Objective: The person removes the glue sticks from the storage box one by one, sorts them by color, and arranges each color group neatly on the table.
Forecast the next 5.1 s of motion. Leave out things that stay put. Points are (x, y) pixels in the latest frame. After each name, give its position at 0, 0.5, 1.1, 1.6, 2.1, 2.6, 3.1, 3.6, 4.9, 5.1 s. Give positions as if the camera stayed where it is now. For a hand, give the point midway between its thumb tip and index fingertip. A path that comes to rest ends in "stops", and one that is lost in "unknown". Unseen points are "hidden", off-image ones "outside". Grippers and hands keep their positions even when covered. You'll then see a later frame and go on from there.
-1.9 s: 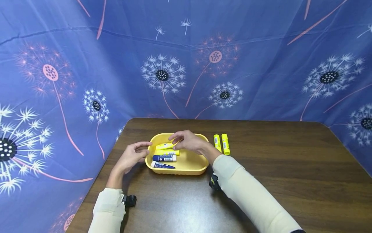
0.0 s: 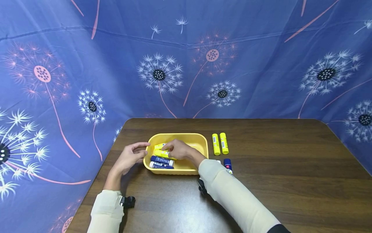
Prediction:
yellow glue stick: (163, 154) (168, 145) (190, 129) (211, 127) (232, 133) (240, 142) (238, 142) stops
right hand: (168, 155) (172, 145) (194, 128) (216, 125) (237, 131) (246, 140) (244, 142) (244, 142) (202, 129) (191, 134)

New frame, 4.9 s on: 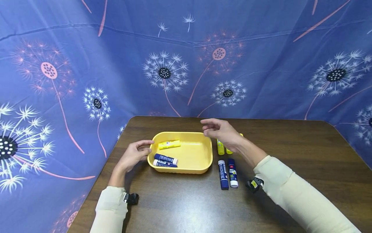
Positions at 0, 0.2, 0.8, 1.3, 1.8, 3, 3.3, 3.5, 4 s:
blue glue stick: (166, 159) (166, 159) (166, 159) (166, 159) (164, 159) (169, 151) (172, 147) (175, 144) (189, 141)
right hand: (207, 128) (196, 133) (174, 149) (170, 155) (170, 158) (172, 152) (176, 149) (178, 145) (193, 142)

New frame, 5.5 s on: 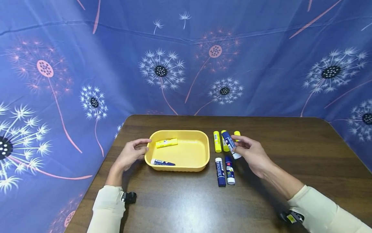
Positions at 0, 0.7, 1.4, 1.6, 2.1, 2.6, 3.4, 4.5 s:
blue glue stick: (231, 144) (248, 165) (244, 168) (243, 167) (240, 164) stops
right hand: (236, 144) (254, 166) (250, 170) (250, 170) (253, 168) (238, 135) (186, 138) (168, 160)

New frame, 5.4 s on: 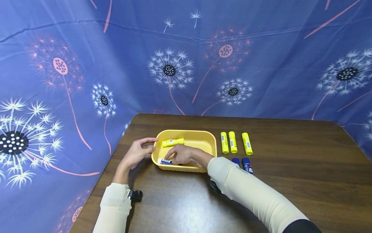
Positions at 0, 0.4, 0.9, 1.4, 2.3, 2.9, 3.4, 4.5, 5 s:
blue glue stick: (167, 162) (167, 162) (174, 151) (189, 140) (228, 142) (248, 148) (268, 159) (263, 170) (261, 166)
right hand: (173, 164) (173, 164) (177, 151) (193, 139) (233, 142) (254, 147) (274, 160) (270, 171) (277, 163)

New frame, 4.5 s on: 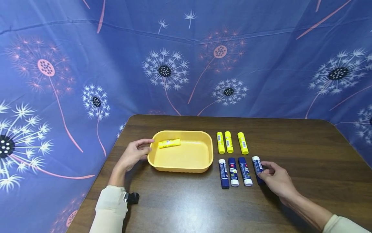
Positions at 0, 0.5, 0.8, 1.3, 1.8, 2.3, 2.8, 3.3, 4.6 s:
right hand: (266, 170) (272, 162) (269, 145) (229, 128) (194, 128) (177, 133) (171, 139) (170, 142) (173, 148)

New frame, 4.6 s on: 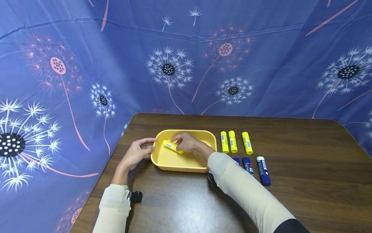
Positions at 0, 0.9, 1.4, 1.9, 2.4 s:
yellow glue stick: (173, 146) (192, 125) (218, 119) (249, 125) (263, 136)
right hand: (177, 148) (198, 125) (224, 119) (255, 125) (269, 136)

